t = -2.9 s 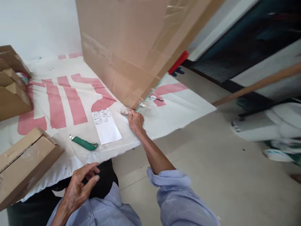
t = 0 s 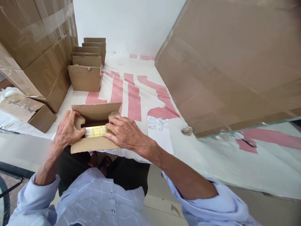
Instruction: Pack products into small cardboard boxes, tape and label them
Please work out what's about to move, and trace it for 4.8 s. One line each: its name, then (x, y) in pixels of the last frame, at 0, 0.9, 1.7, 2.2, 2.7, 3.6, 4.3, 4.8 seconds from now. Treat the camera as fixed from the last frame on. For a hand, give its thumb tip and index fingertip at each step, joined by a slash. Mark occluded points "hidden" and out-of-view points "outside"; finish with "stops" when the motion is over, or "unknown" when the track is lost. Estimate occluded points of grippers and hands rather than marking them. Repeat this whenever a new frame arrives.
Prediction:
small cardboard box: (95, 129) (104, 135) (101, 125) stops
yellow snack box: (96, 131) (100, 111) (98, 111) (93, 107) (90, 97) (91, 93) (140, 70) (87, 82)
left hand: (82, 128)/(79, 117) (86, 141)/(81, 110) (82, 110)/(76, 87) (82, 122)/(81, 108) (86, 110)/(84, 103) (86, 109)/(83, 96) (94, 91)/(88, 70) (86, 89)/(81, 78)
right hand: (105, 133)/(107, 133) (108, 117)/(109, 107) (116, 96)/(116, 64) (107, 122)/(102, 96) (99, 100)/(96, 95) (100, 99)/(100, 91) (139, 88)/(151, 78) (121, 100)/(117, 93)

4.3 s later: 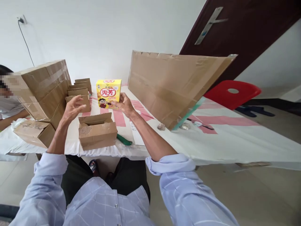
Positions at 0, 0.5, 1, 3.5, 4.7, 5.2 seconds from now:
small cardboard box: (97, 132) (97, 132) (97, 126) (82, 102) stops
small cardboard box: (35, 133) (35, 133) (35, 133) (66, 139) (100, 140) (100, 139)
yellow snack box: (109, 94) (82, 105) (79, 108) hidden hidden hidden
green utility knife: (124, 140) (124, 140) (124, 140) (123, 139) (110, 124) (100, 126)
left hand: (86, 107)/(82, 97) (82, 109)/(79, 104) (77, 108)/(73, 105) (55, 135)/(48, 134) (84, 143)/(82, 131) (86, 144)/(83, 131)
right hand: (110, 102)/(117, 97) (105, 112)/(104, 109) (103, 115)/(104, 118) (123, 143)/(124, 141) (110, 125)/(110, 128) (100, 126)/(99, 130)

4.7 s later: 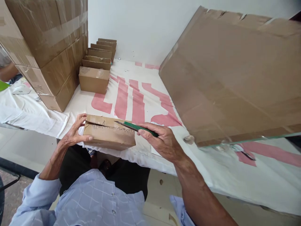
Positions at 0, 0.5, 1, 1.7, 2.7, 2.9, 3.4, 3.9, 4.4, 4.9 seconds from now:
small cardboard box: (109, 132) (109, 133) (106, 130) (104, 128) (109, 129) (110, 130) (112, 131) (112, 129) (112, 130) (105, 126)
green utility knife: (139, 129) (121, 126) (131, 131) (144, 138) stops
strip of clear tape: hidden hidden hidden hidden hidden (122, 111) (122, 112) (139, 101) (138, 118) (157, 133)
left hand: (92, 138)/(91, 120) (94, 141)/(92, 121) (92, 143)/(87, 116) (89, 134)/(86, 114) (94, 131)/(88, 110) (94, 130)/(90, 116) (96, 128)/(95, 122) (96, 131)/(96, 128) (104, 127)/(101, 127) (156, 140)/(149, 140)
right hand: (138, 130)/(134, 130) (121, 127)/(117, 130) unknown

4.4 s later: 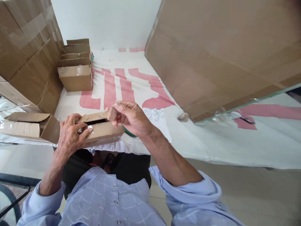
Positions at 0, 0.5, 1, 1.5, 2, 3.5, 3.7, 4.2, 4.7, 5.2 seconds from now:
small cardboard box: (99, 129) (91, 128) stops
crumpled tape wad: (183, 117) (183, 117) (183, 117) (190, 104) (214, 125) (144, 207) (144, 212) (142, 214) outside outside
strip of clear tape: (112, 114) (134, 125) (194, 132) (224, 156) (259, 163) outside outside outside outside outside
left hand: (90, 128)/(88, 128) (135, 132)/(130, 133) (191, 142)/(175, 143) (195, 108)/(194, 106) (243, 135)/(230, 123) outside outside outside outside outside
right hand: (114, 103)/(111, 116) (142, 116)/(134, 128) (217, 128)/(193, 132) (241, 154)/(219, 153) (287, 164)/(253, 161) outside outside outside outside outside/(160, 224)

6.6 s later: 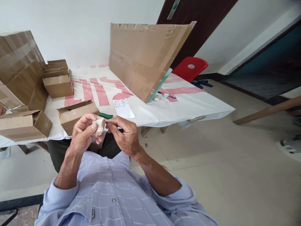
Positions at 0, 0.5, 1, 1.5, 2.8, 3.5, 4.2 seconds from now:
small cardboard box: (76, 116) (76, 116) (76, 116) (76, 116) (76, 116) (81, 118) (81, 122)
crumpled tape wad: (99, 127) (99, 124) (102, 126) (105, 125) (132, 111) (135, 109) (139, 108)
left hand: (97, 125)/(96, 121) (100, 124)/(97, 121) (106, 127)/(106, 119) (110, 124)/(112, 117) (66, 111)/(63, 106) (62, 114)/(64, 113) (74, 123)/(67, 108)
right hand: (106, 124)/(102, 125) (103, 128)/(102, 138) (107, 127)/(103, 134) (108, 125)/(107, 135) (126, 112)/(127, 109) (114, 100)/(113, 99) (90, 131)/(94, 131)

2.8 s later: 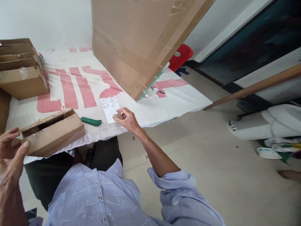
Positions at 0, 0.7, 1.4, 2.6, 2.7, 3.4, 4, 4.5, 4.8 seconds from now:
small cardboard box: (52, 133) (59, 135) (60, 142) (76, 128) (74, 129) (60, 136) (65, 139) (65, 140) (74, 136)
crumpled tape wad: (121, 115) (125, 112) (128, 108) stops
left hand: (29, 141)/(22, 134) (26, 140)/(31, 134) (47, 150)/(35, 127) (66, 162)/(45, 129) (63, 163)/(42, 130) (66, 161)/(33, 135) (56, 164)/(39, 142) unknown
right hand: (115, 118)/(115, 113) (100, 108)/(99, 105) (70, 166)/(77, 162) (102, 127)/(104, 126) (101, 128)/(102, 127) (56, 146)/(46, 154) (61, 135)/(49, 132) (63, 128)/(51, 130) (80, 124)/(71, 122)

